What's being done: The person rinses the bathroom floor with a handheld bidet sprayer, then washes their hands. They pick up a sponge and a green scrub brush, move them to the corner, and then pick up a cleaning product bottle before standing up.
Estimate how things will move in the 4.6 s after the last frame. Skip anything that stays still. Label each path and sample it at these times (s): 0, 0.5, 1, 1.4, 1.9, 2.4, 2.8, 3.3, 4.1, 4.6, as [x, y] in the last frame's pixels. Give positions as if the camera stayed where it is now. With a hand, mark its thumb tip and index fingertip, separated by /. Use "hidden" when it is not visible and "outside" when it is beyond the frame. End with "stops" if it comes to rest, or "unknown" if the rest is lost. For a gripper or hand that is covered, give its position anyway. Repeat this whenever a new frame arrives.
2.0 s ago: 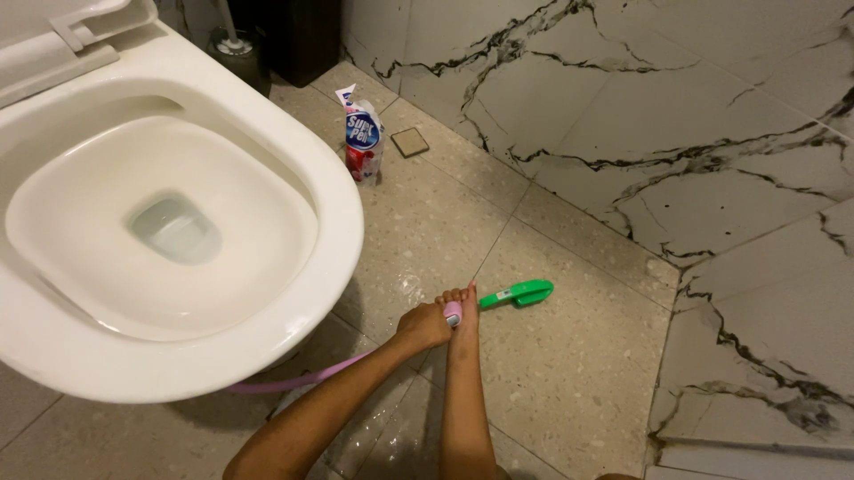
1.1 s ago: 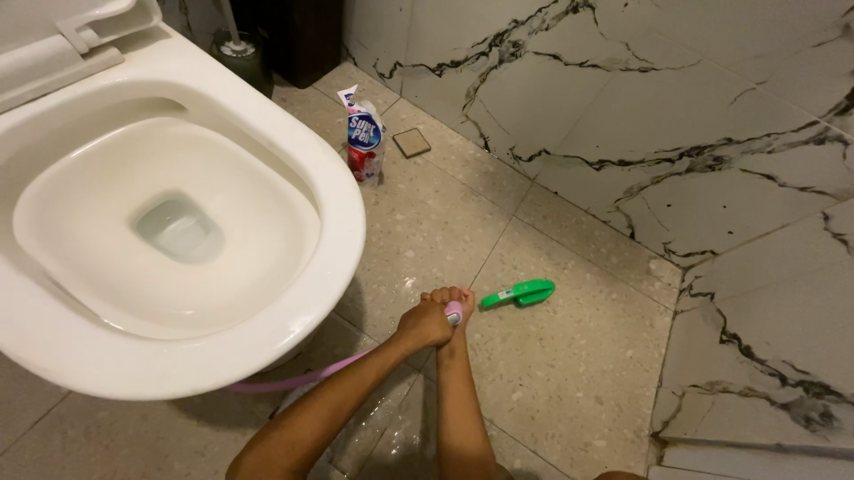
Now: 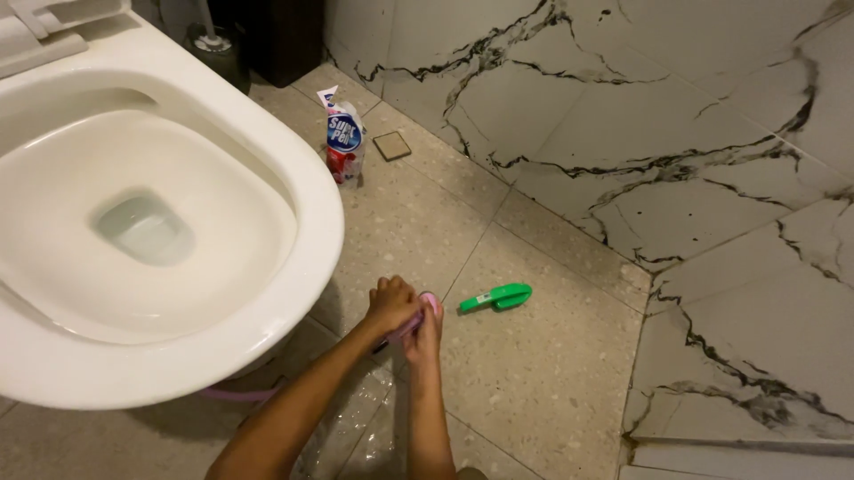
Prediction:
pink handheld bidet sprayer: [419, 313] [398, 325] [394, 323] [396, 322] [397, 321] [399, 319] [409, 328] [408, 330] [404, 333] [403, 337]
left hand: [422, 305]/[416, 302] [425, 279]/[418, 295] [426, 285]/[415, 300] [416, 289]/[407, 284] [426, 273]/[415, 296] [425, 276]/[414, 294] [429, 280]/[419, 293] [421, 282]/[427, 272] [429, 297]/[437, 287] [424, 296]/[428, 286]
right hand: [424, 300]/[428, 293] [401, 313]/[412, 292] [397, 312]/[407, 291] [397, 313]/[405, 291] [397, 310]/[406, 288] [400, 309]/[410, 287] [412, 317]/[427, 300] [409, 319]/[430, 306] [396, 324]/[425, 316] [393, 328]/[421, 320]

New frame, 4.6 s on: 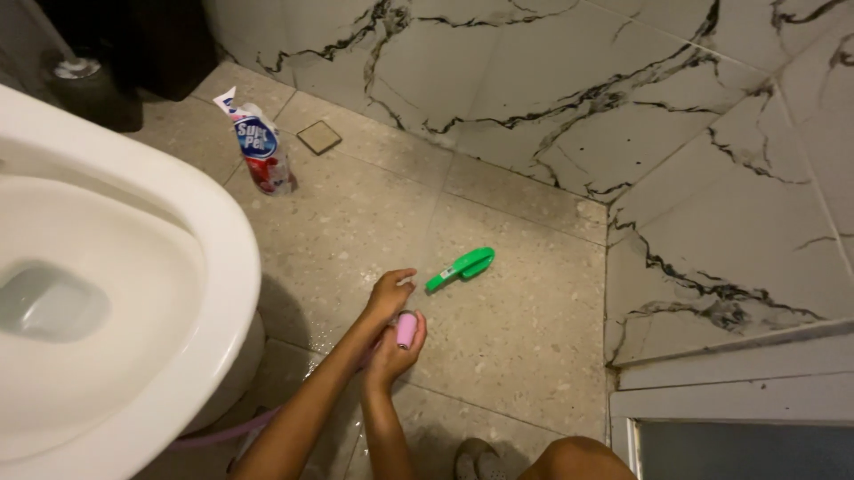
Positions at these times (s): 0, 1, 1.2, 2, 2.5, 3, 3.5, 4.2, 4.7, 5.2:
pink handheld bidet sprayer: [403, 332] [407, 332] [408, 329] [362, 279] [344, 264] [344, 267] [346, 268] stops
left hand: [413, 285]/[414, 273] [388, 315]/[398, 308] [392, 342]/[403, 324] [371, 289]/[357, 284] [351, 275]/[340, 275] [349, 276]/[342, 278] [351, 280]/[345, 287] [359, 289]/[358, 291] [354, 288]/[357, 287] [353, 287]/[354, 288]
right hand: [392, 326]/[417, 311] [395, 327]/[426, 313] [398, 321]/[428, 310] [406, 312]/[412, 302] [404, 321]/[403, 313] [402, 323]/[399, 317] [404, 323]/[398, 318] [402, 327]/[397, 320] stops

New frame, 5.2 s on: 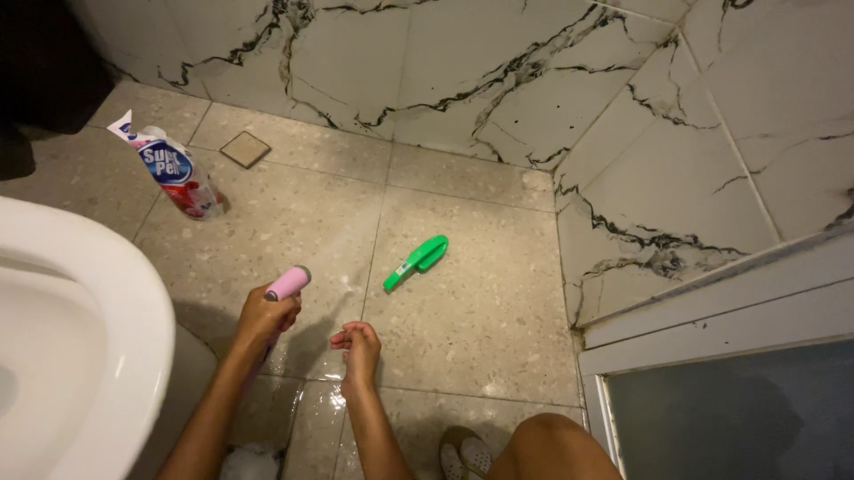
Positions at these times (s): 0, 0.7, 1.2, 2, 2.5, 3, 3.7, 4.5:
pink handheld bidet sprayer: [286, 287] [285, 283] [277, 280] [274, 282] [296, 289] [305, 299] [298, 309] [299, 314]
left hand: [294, 300]/[296, 301] [297, 297]/[295, 300] [287, 291]/[281, 294] [288, 291]/[275, 294] [302, 296]/[290, 298] [309, 311]/[303, 314] [306, 326]/[303, 329] [306, 330]/[306, 331]

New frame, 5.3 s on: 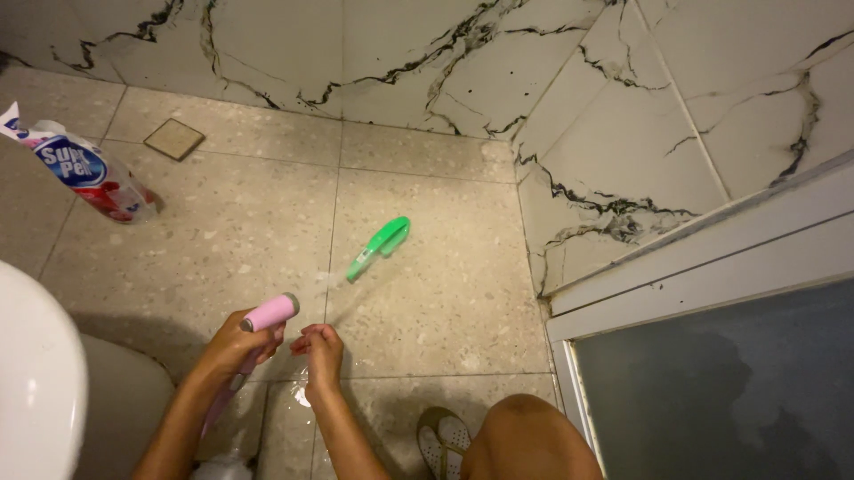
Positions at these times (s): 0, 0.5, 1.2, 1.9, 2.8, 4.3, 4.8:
pink handheld bidet sprayer: [268, 316] [275, 317] [264, 312] [254, 309] [264, 311] [285, 313] [247, 299]
left hand: [270, 339]/[277, 335] [279, 338]/[285, 334] [275, 330]/[276, 328] [266, 326]/[268, 323] [269, 331]/[274, 326] [290, 331]/[289, 331] [258, 319]/[261, 316]

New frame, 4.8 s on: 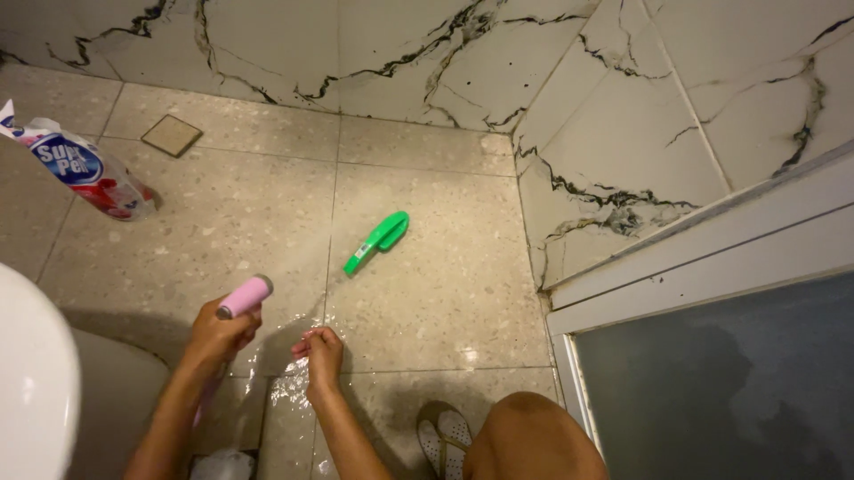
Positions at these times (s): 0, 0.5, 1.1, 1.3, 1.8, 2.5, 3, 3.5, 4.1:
pink handheld bidet sprayer: [243, 300] [250, 300] [253, 304] [259, 306] [270, 307] [295, 317] [287, 302] [274, 287] [313, 333]
left hand: [254, 320]/[257, 317] [259, 317]/[260, 317] [259, 326]/[263, 321] [264, 325]/[267, 323] [276, 326]/[280, 324] [300, 336]/[302, 334] [294, 320]/[291, 323] [291, 299]/[283, 294] [329, 359]/[318, 359]
right hand: [311, 333]/[306, 334] [312, 333]/[307, 333] [312, 335]/[307, 334] [311, 335]/[305, 335] [312, 333]/[306, 334] [311, 336]/[305, 336] [313, 338]/[308, 337] [327, 330]/[321, 329] [334, 326]/[328, 327]

